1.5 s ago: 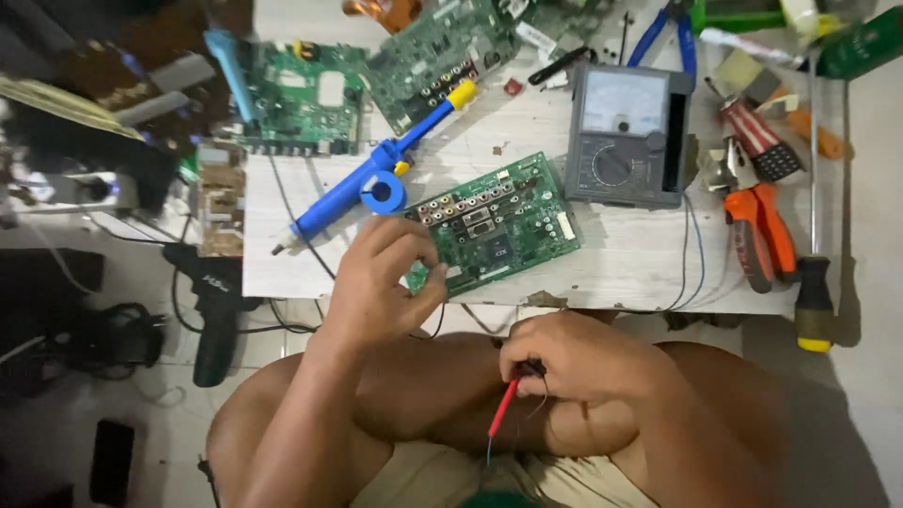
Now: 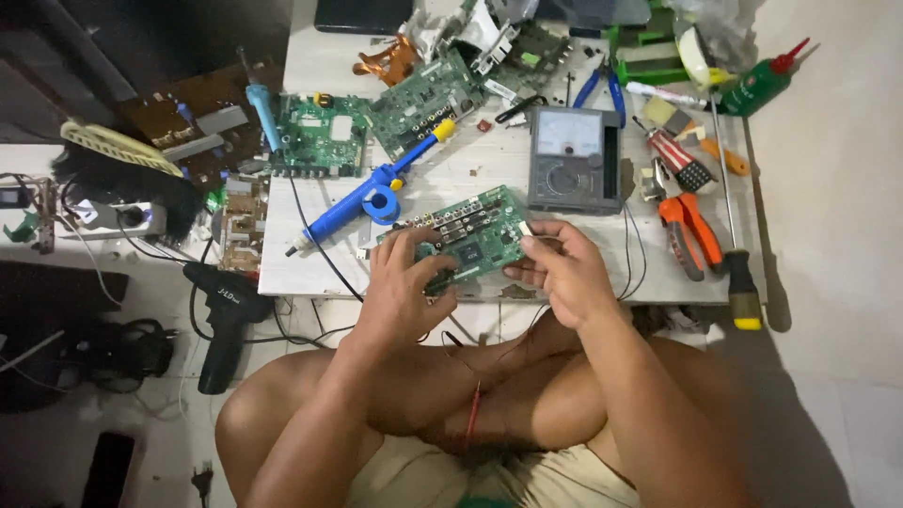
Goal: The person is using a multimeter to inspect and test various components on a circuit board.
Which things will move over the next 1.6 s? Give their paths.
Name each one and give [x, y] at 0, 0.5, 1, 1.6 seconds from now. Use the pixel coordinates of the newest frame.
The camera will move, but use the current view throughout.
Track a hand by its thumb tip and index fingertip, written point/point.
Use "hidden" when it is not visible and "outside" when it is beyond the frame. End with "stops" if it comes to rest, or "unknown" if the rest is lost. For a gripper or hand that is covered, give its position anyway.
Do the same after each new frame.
green circuit board with rows of AV jacks: [459, 240] [461, 208] [376, 196] [371, 206]
left hand: [452, 289]/[453, 267] [411, 284]/[387, 243] [360, 265]/[376, 261] [357, 274]/[360, 275]
right hand: [521, 237]/[526, 226] [553, 225]/[558, 206] [541, 240]/[534, 219] [530, 218]/[528, 218]

